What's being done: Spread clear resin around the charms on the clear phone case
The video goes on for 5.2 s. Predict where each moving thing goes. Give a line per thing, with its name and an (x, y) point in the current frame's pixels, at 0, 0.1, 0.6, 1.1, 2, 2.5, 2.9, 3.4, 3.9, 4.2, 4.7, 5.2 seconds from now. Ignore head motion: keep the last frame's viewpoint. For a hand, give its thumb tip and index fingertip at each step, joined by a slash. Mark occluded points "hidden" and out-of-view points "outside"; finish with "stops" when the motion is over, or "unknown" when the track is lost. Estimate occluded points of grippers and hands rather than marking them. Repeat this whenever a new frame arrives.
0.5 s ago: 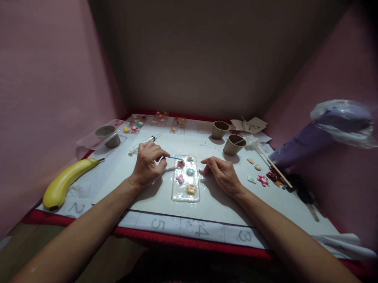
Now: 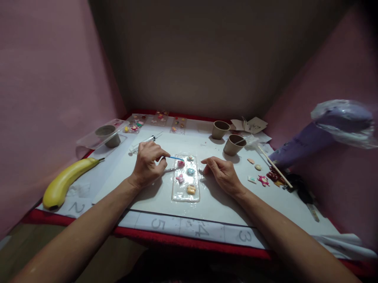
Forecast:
right hand: (207, 159)/(202, 166) (208, 159)/(202, 166) (208, 159)/(202, 166) (208, 159)/(202, 165) (219, 152)/(210, 158) (218, 153)/(209, 160) (216, 154)/(208, 160) (214, 156)/(206, 162) (212, 157)/(205, 164) (211, 157)/(205, 164) (209, 158)/(204, 166) (208, 159)/(203, 167)

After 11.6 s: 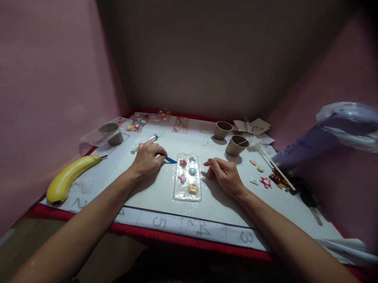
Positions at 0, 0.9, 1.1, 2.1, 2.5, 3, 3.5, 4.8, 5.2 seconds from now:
blue plastic spatula: (167, 159) (167, 167) (167, 170) (166, 178) (165, 182) (161, 175) (170, 154) stops
left hand: (164, 155)/(166, 158) (164, 163)/(167, 166) (163, 165)/(167, 169) (163, 173)/(166, 176) (163, 177)/(165, 181) (161, 170)/(161, 172) (167, 153)/(169, 154) (168, 156)/(172, 158) (166, 155)/(171, 157)

